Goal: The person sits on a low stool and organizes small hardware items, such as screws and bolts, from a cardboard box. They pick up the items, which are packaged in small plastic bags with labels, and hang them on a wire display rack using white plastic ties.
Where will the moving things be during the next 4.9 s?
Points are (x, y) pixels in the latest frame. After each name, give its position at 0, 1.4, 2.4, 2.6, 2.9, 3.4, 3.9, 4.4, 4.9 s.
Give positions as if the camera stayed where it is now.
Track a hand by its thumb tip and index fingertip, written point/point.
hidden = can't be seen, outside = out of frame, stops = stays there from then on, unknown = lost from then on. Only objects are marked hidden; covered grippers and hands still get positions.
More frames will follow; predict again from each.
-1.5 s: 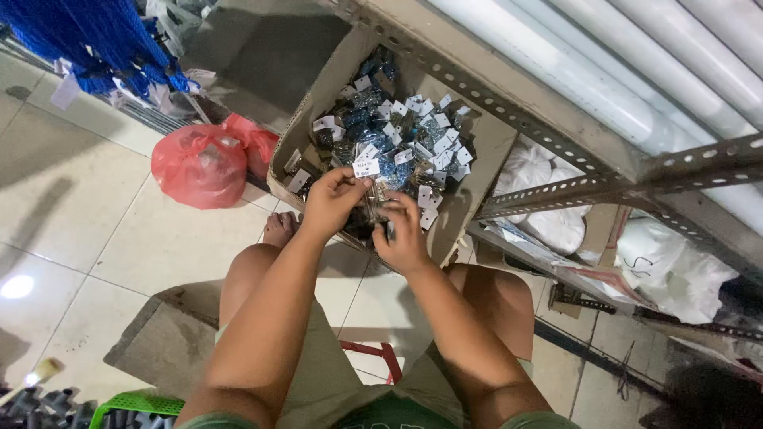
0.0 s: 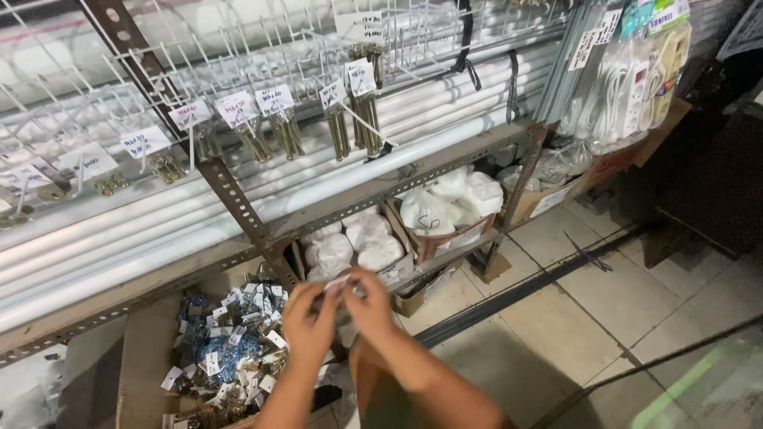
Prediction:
labeled packet of long brass bolts: (341, 293) (364, 101) hidden hidden hidden hidden hidden hidden hidden
small hardware packet with blank white header: hidden hidden hidden hidden hidden (229, 370) (238, 336) (255, 317) (245, 323)
left hand: (335, 292)/(331, 284) (366, 93)/(360, 108) (209, 363)/(208, 362) (175, 416)/(170, 417) (165, 412)/(160, 414) (141, 423)/(138, 421) (146, 417)/(143, 417) stops
right hand: (343, 291)/(345, 279) (372, 93)/(375, 91) (323, 325)/(318, 313) (280, 360)/(276, 348) (271, 377)/(269, 367) (239, 370)/(246, 361) (256, 330)/(258, 329) (273, 318)/(268, 297) (257, 376)/(261, 367)

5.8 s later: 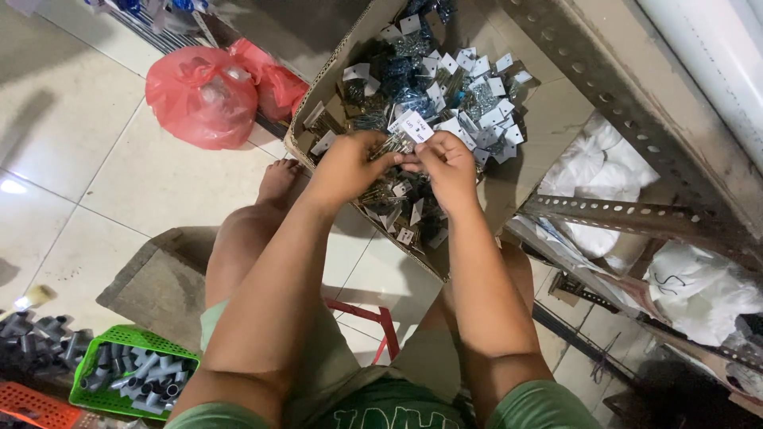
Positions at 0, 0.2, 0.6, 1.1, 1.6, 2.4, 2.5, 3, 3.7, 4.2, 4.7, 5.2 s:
labeled packet of short screws: (402, 138) (405, 138) (406, 139) (408, 137) (426, 168) (505, 285) (508, 289) (521, 295) (479, 241) (490, 176) stops
left hand: (396, 157)/(385, 142) (398, 160)/(385, 145) (397, 162)/(385, 148) (401, 158)/(387, 148) (397, 176)/(390, 164) (427, 222)/(435, 214) (430, 225)/(436, 214) (449, 228)/(447, 218) (428, 211)/(422, 197) (399, 145)/(396, 141) (400, 137)/(399, 131) (386, 122)/(384, 117)
right hand: (421, 146)/(423, 145) (421, 146)/(422, 145) (421, 146)/(421, 145) (419, 145)/(418, 148) (412, 175)/(416, 175) (446, 232)/(451, 226) (449, 235)/(457, 227) (450, 246)/(465, 232) (430, 230)/(442, 216) (475, 167)/(480, 162) (437, 196)/(435, 186) (398, 177)/(397, 168)

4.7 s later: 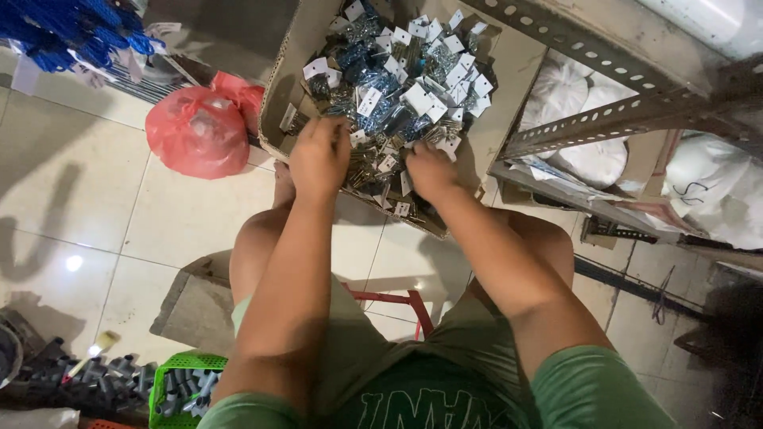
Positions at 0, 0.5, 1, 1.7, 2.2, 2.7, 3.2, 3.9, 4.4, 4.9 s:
labeled packet of long M6 bolts: hidden hidden (372, 144) (376, 152) (415, 184) (644, 249) outside outside (745, 371) (714, 356)
left hand: (346, 131)/(343, 126) (324, 123)/(319, 120) (334, 125)/(330, 122) (358, 139)/(355, 138) (410, 186)/(404, 182) (649, 252)/(645, 238) outside outside outside outside
right hand: (417, 170)/(413, 162) (371, 164)/(369, 156) (405, 146)/(407, 139) (388, 177)/(396, 171) (421, 184)/(425, 177) (641, 244)/(655, 247) outside outside outside outside

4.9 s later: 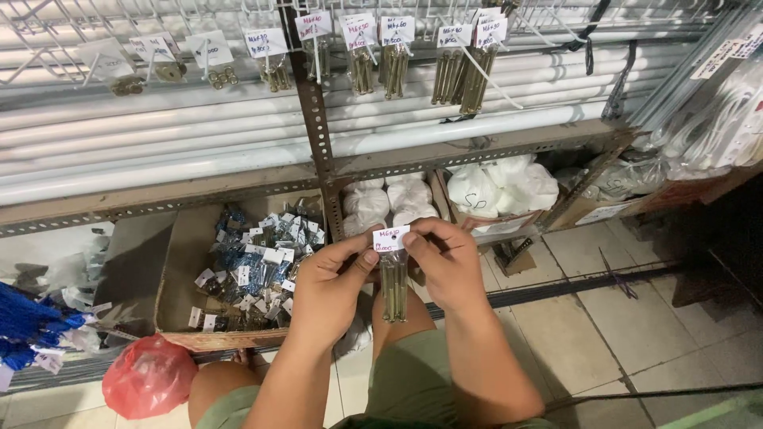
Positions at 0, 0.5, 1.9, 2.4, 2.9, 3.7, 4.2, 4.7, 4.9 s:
labeled packet of long M6 bolts: (393, 274) (397, 273) (409, 272) (404, 278) (397, 279) (397, 281) (388, 287) (366, 292) (353, 286)
left hand: (377, 255)/(377, 238) (378, 257)/(384, 236) (390, 264)/(391, 245) (380, 264)/(382, 247) (381, 265)/(378, 254) (383, 271)/(383, 256) (373, 272)/(372, 255) (352, 272)/(345, 258) (336, 272)/(333, 255)
right hand: (408, 236)/(409, 237) (409, 241)/(411, 238) (420, 243)/(423, 240) (416, 244)/(415, 239) (410, 250)/(411, 247) (403, 263)/(404, 259) (394, 266)/(395, 259) (368, 268)/(373, 268) (362, 262)/(365, 262)

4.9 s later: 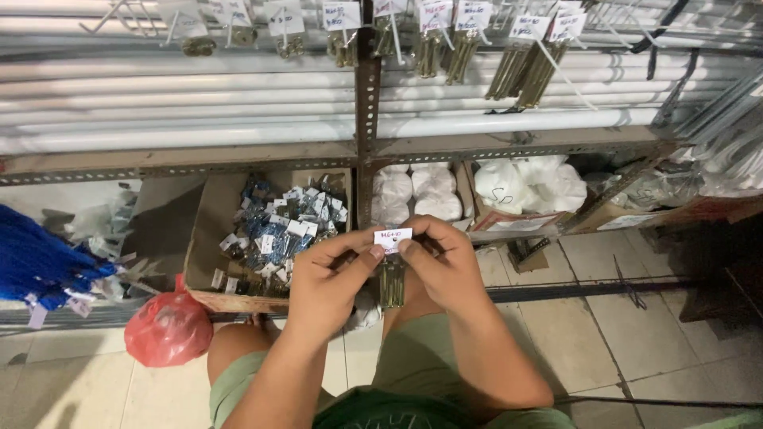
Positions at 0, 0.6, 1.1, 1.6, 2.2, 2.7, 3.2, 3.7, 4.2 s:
labeled packet of long M6 bolts: (392, 269) (386, 265) (389, 242) (357, 243) (325, 262) (338, 262) (394, 252) (411, 252) (436, 247)
left hand: (379, 254)/(377, 237) (370, 238)/(370, 222) (387, 298)/(385, 264) (353, 303)/(346, 257) (307, 307)/(308, 283) (316, 299)/(311, 282) (367, 295)/(366, 272) (384, 294)/(384, 270) (409, 285)/(408, 265)
right hand: (401, 247)/(404, 247) (398, 230)/(401, 227) (403, 208)/(408, 205) (381, 201)/(382, 198) (336, 241)/(333, 232) (366, 237)/(362, 233) (428, 234)/(419, 219) (451, 228)/(439, 216) (469, 222)/(471, 216)

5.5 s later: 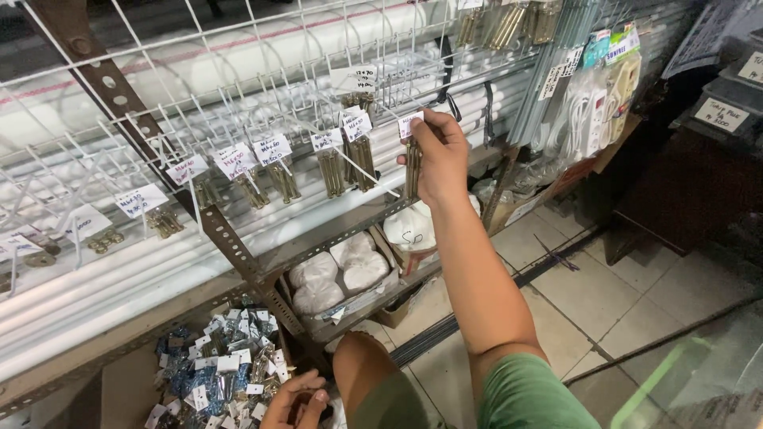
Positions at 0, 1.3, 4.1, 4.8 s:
labeled packet of long M6 bolts: (412, 155) (388, 145) hidden (281, 370)
left hand: (320, 397)/(313, 378) (288, 407)/(279, 389) outside (179, 421)/(169, 418)
right hand: (417, 124)/(422, 116) (384, 142)/(391, 132) unknown

